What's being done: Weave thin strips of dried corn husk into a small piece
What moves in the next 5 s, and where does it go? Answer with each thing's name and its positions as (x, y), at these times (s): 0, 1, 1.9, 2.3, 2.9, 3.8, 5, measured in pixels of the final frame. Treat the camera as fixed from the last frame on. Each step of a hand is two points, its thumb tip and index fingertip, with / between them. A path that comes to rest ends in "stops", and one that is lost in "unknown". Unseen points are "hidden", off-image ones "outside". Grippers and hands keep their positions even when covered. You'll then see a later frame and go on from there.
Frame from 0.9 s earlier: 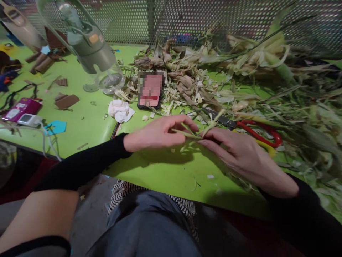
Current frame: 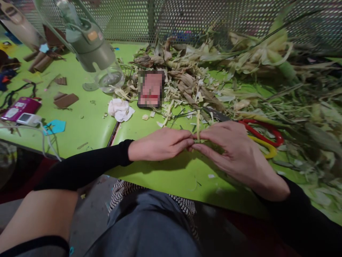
small woven piece of corn husk strips: (198, 139) (199, 146) (200, 141) (189, 163) (194, 142) (196, 137) (194, 132)
left hand: (195, 139)/(184, 149) (198, 147)/(195, 148) (209, 144)/(202, 151) (192, 160)/(197, 172) (210, 148)/(193, 143) (197, 135)/(200, 136) (201, 133)/(195, 128)
right hand: (192, 144)/(194, 143) (196, 143)/(207, 139) (202, 129)/(199, 141) unknown

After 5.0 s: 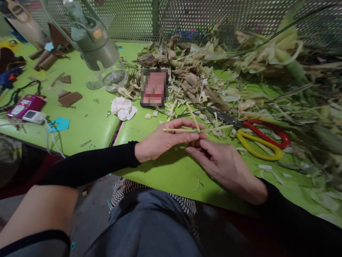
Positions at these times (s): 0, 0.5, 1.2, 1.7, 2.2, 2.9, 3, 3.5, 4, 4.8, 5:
small woven piece of corn husk strips: (198, 132) (198, 133) (198, 120) (191, 123) (198, 132) (194, 128) (194, 131) (194, 142) (202, 131) (206, 125) (206, 126)
left hand: (205, 132)/(198, 128) (204, 135)/(202, 131) (196, 126)/(201, 112) (196, 122)/(194, 120) (209, 137)/(200, 130) (196, 129)/(194, 124) (195, 133)/(194, 128) (203, 151)/(196, 151) (212, 134)/(205, 132) (219, 128)/(206, 126) (215, 128)/(206, 129)
right hand: (187, 146)/(198, 158) (189, 149)/(206, 165) (206, 133)/(200, 136) (201, 139)/(190, 132) (201, 133)/(200, 134) (196, 139)/(194, 140) (196, 140)/(192, 141) (195, 140)/(194, 141) (206, 128)/(216, 131) (212, 124)/(211, 126) (209, 127)/(207, 129)

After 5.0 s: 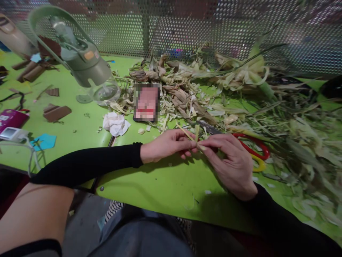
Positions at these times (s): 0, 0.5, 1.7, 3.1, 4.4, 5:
small woven piece of corn husk strips: (196, 142) (197, 139) (195, 149) (197, 151) (199, 143) (201, 142)
left hand: (204, 144)/(196, 144) (197, 143)/(192, 148) (200, 145)/(195, 151) (196, 154)/(197, 154) (199, 145)/(197, 144) (200, 139)/(200, 141)
right hand: (199, 143)/(197, 145) (196, 144)/(196, 146) (197, 151)/(194, 152) (201, 151)/(197, 152) (202, 143)/(200, 142) (206, 141)/(203, 126)

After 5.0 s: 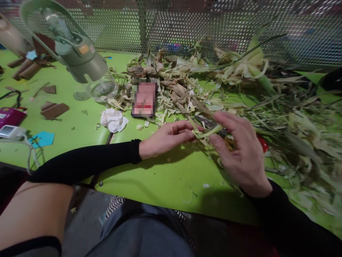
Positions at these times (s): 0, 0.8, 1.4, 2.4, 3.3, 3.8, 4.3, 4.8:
small woven piece of corn husk strips: (199, 136) (200, 144) (193, 133) (200, 154) (202, 149) (199, 129) (199, 137) (188, 121)
left hand: (197, 132)/(198, 135) (211, 149)/(200, 153) (201, 137)/(190, 133) (210, 165)/(203, 166) (206, 149)/(204, 156) (199, 125)/(196, 130) (209, 135)/(191, 137) (189, 123)/(182, 132)
right hand: (204, 135)/(200, 120) (204, 133)/(207, 137) (204, 137)/(209, 146) (195, 141)/(196, 147) (204, 135)/(210, 145) (209, 131)/(207, 134) (204, 126)/(204, 133) (186, 121)/(191, 130)

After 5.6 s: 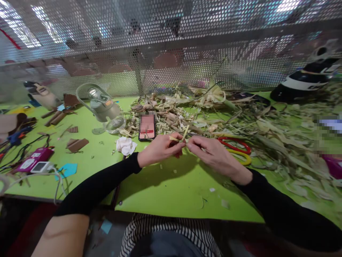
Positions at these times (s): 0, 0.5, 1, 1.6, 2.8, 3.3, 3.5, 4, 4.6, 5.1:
small woven piece of corn husk strips: (183, 141) (188, 149) (191, 151) (195, 161) (185, 142) (181, 142) stops
left hand: (191, 143)/(183, 148) (196, 151)/(189, 153) (196, 157)/(195, 157) (200, 166)/(194, 173) (188, 142)/(186, 139) (183, 141)/(188, 141) (183, 140)/(186, 141) (185, 146)/(184, 149) (181, 140)/(182, 137) (180, 141)/(182, 148)
right hand: (186, 143)/(192, 153) (190, 140)/(192, 148) (194, 133)/(190, 137) (188, 145)/(192, 152) (181, 153)/(193, 163) (182, 151)/(187, 157) (184, 145)/(187, 147) (185, 149)/(194, 159) (183, 146)/(185, 148) (185, 137)/(192, 150)

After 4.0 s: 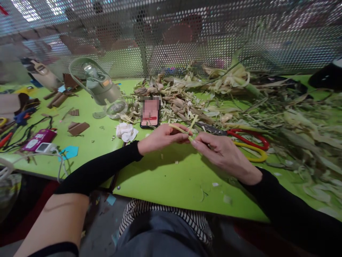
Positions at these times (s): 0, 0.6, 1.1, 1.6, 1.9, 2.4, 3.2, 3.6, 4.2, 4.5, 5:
small woven piece of corn husk strips: (190, 133) (188, 128) (189, 131) (185, 134) (189, 135) (189, 132) (190, 131) (189, 134) (188, 136) (185, 128) (188, 137)
left hand: (192, 137)/(189, 139) (188, 130)/(189, 126) (186, 131)/(187, 138) (187, 129)/(187, 133) (194, 135)/(189, 134) (195, 135)/(189, 130) (192, 130)/(189, 131) (190, 133)/(190, 133) (191, 135)/(188, 132) (185, 128)/(183, 124) (194, 142)/(188, 139)
right hand: (191, 140)/(200, 152) (189, 136)/(191, 139) (193, 127)/(200, 142) (189, 139)/(187, 132) (191, 139)/(187, 140) (190, 131)/(193, 133) (193, 135)/(192, 134) (191, 136)/(190, 137) (189, 136)/(190, 136) (189, 136)/(189, 137) (190, 134)/(195, 136)

